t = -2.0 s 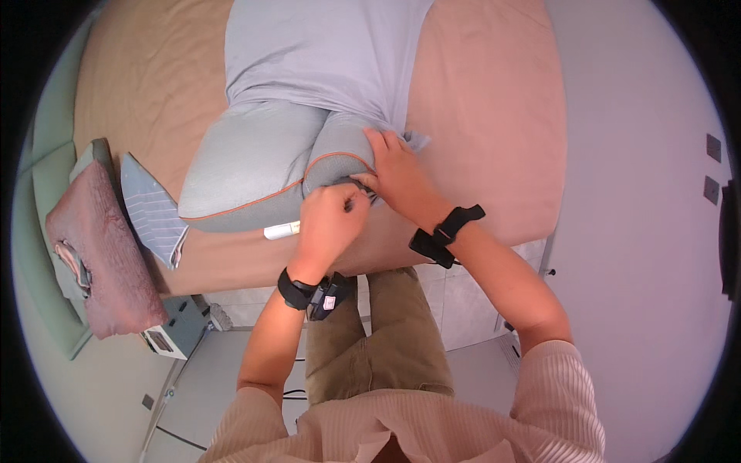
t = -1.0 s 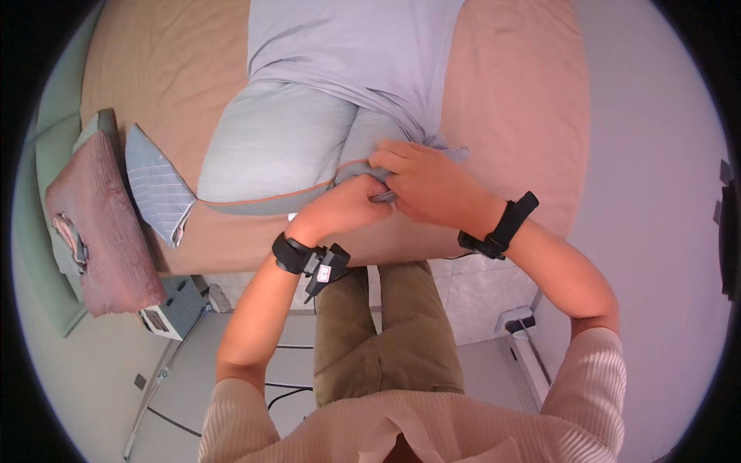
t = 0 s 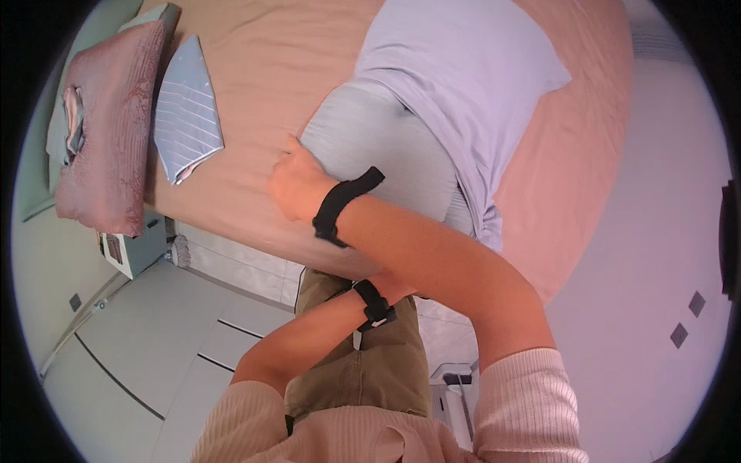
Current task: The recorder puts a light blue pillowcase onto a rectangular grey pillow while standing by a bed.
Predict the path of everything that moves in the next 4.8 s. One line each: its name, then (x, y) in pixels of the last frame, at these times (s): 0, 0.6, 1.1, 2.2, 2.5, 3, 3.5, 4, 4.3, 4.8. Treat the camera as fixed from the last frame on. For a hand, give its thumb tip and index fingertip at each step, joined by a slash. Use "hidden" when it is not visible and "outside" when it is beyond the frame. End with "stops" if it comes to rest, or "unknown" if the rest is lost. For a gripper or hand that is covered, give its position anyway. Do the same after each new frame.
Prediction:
grey pillow with orange piping: (382, 150) (340, 124) (313, 114) (301, 124) (350, 131) (410, 148) hidden hidden hidden hidden
light blue pillowcase: (463, 75) (372, 33) (361, 48) (375, 72) (397, 88) (434, 97) (444, 120) (432, 134) (432, 142) (422, 169)
left hand: (440, 271)/(441, 238) (324, 254)/(322, 246) (274, 214)/(277, 207) (282, 141)/(276, 137) (323, 132)/(314, 127) (374, 113)/(377, 100) (338, 154)/(345, 140) (332, 217)/(343, 203) (326, 211)/(329, 188) (320, 268)/(319, 264)
right hand: (284, 198)/(276, 183) (337, 204)/(333, 188) (305, 201)/(293, 181) (327, 154)/(322, 142) (411, 186)/(423, 185) (449, 177)/(456, 172) (474, 231)/(479, 219) (472, 247)/(475, 236) (470, 259)/(474, 241) (473, 280)/(472, 273)

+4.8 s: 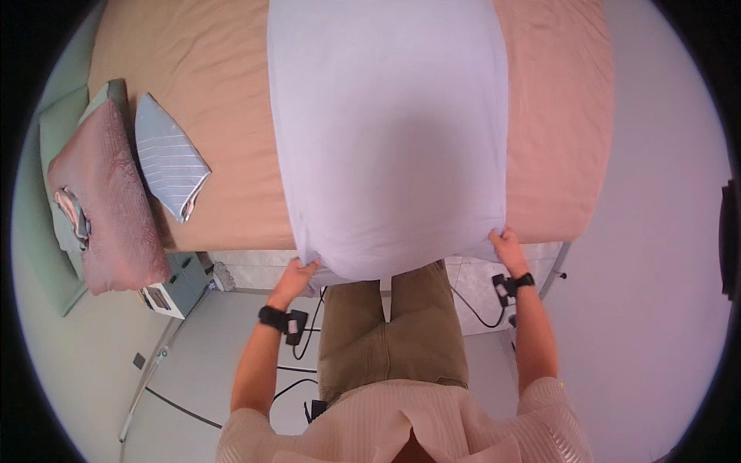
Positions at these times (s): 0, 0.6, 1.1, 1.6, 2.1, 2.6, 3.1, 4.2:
light blue pillowcase: (391, 127) (388, 144) (384, 146) (375, 100) (375, 87) (383, 95) (394, 87) (439, 73)
left hand: (316, 262)/(318, 258) (331, 293)/(334, 307) (339, 259)/(332, 248) (343, 256)/(340, 259) (331, 266)/(312, 245) (326, 256)/(324, 249) (335, 173)/(296, 160) (259, 192)/(243, 169)
right hand: (491, 233)/(490, 224) (368, 253)/(374, 245) (360, 272)/(359, 253) (399, 261)/(404, 240) (471, 237)/(472, 205) (484, 272)/(480, 266) (489, 187)/(483, 177) (469, 190)/(500, 161)

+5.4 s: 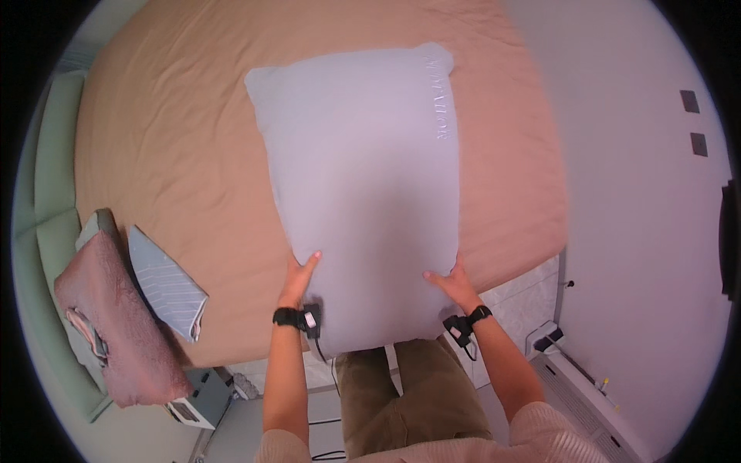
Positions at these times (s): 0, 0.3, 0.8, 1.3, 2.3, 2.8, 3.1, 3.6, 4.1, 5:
light blue pillowcase: (365, 194) (383, 191) outside hidden hidden hidden hidden hidden hidden hidden
left hand: (317, 252)/(304, 242) (321, 235)/(312, 234) outside unknown
right hand: (428, 272)/(442, 247) (452, 249)/(456, 231) (614, 457)/(610, 441) unknown

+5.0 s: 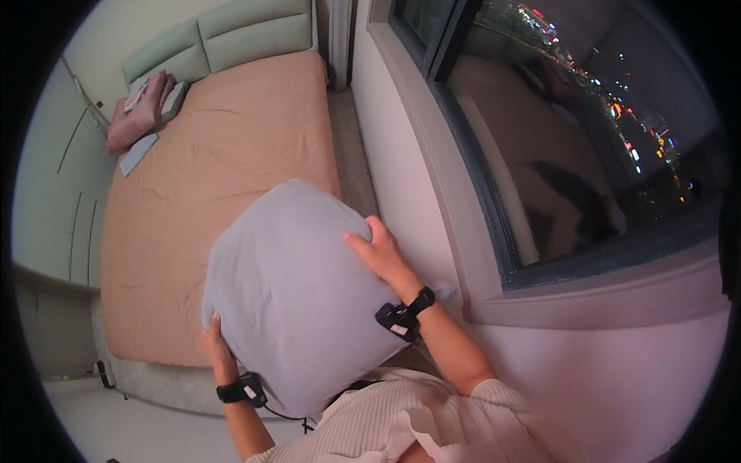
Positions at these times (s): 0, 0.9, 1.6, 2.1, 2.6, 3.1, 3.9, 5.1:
light blue pillowcase: (303, 295) (316, 84) (289, 44) (252, 105) (260, 126) (282, 189) (281, 189) (260, 167)
left hand: (216, 315)/(216, 306) (258, 83)/(257, 89) (245, 60)/(241, 70) (214, 134)/(218, 142) (221, 150)/(223, 161) (311, 246)/(316, 248) (293, 227)/(296, 236) (271, 184)/(285, 196)
right hand: (346, 235)/(363, 224) (361, 52)/(364, 59) (307, 20)/(309, 25) (253, 71)/(258, 76) (256, 84)/(259, 89) (284, 156)/(294, 156) (285, 152)/(295, 156) (265, 145)/(272, 147)

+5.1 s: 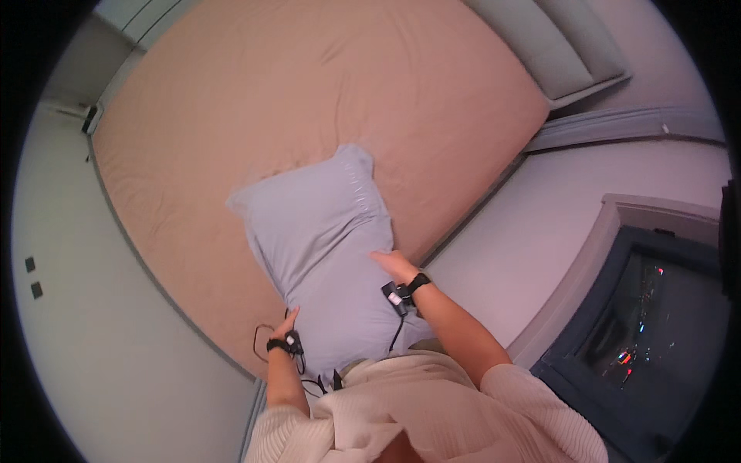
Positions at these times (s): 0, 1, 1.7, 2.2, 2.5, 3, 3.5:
light blue pillowcase: (330, 255) (487, 117) (541, 38) (523, 57) (516, 53) (519, 56) (530, 60)
left hand: (298, 306)/(301, 315) (503, 119)/(495, 129) (551, 35)/(547, 39) (546, 61)/(543, 64) (540, 76)/(535, 77) (551, 94)/(547, 95) (562, 103)/(561, 109)
right hand: (369, 254)/(376, 256) (608, 42)/(593, 39) (603, 35)/(597, 41) (579, 67)/(574, 72) (580, 76)/(587, 78) (584, 75)/(583, 81) (595, 84)/(597, 83)

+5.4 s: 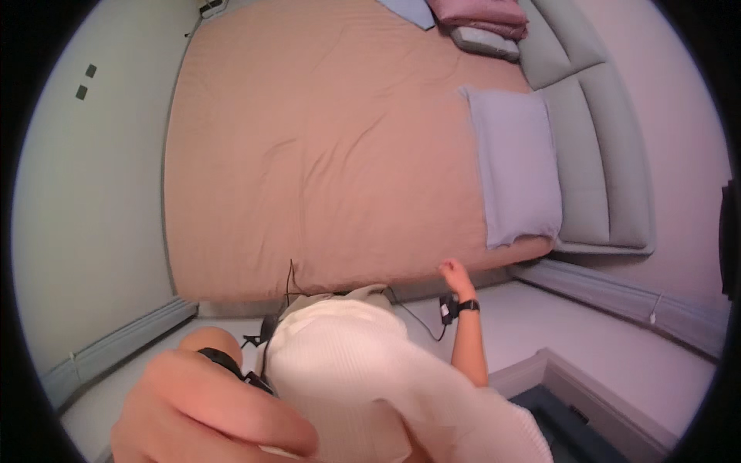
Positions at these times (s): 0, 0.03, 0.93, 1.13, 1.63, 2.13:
left hand: outside outside (39, 272)/(45, 275) (46, 264)/(51, 268) (44, 250)/(47, 255) (50, 207)/(51, 213)
right hand: (442, 271)/(442, 267) (433, 273)/(434, 269) (157, 250)/(161, 246) (136, 255)/(139, 251) (108, 268)/(112, 265) (84, 220)/(85, 219)

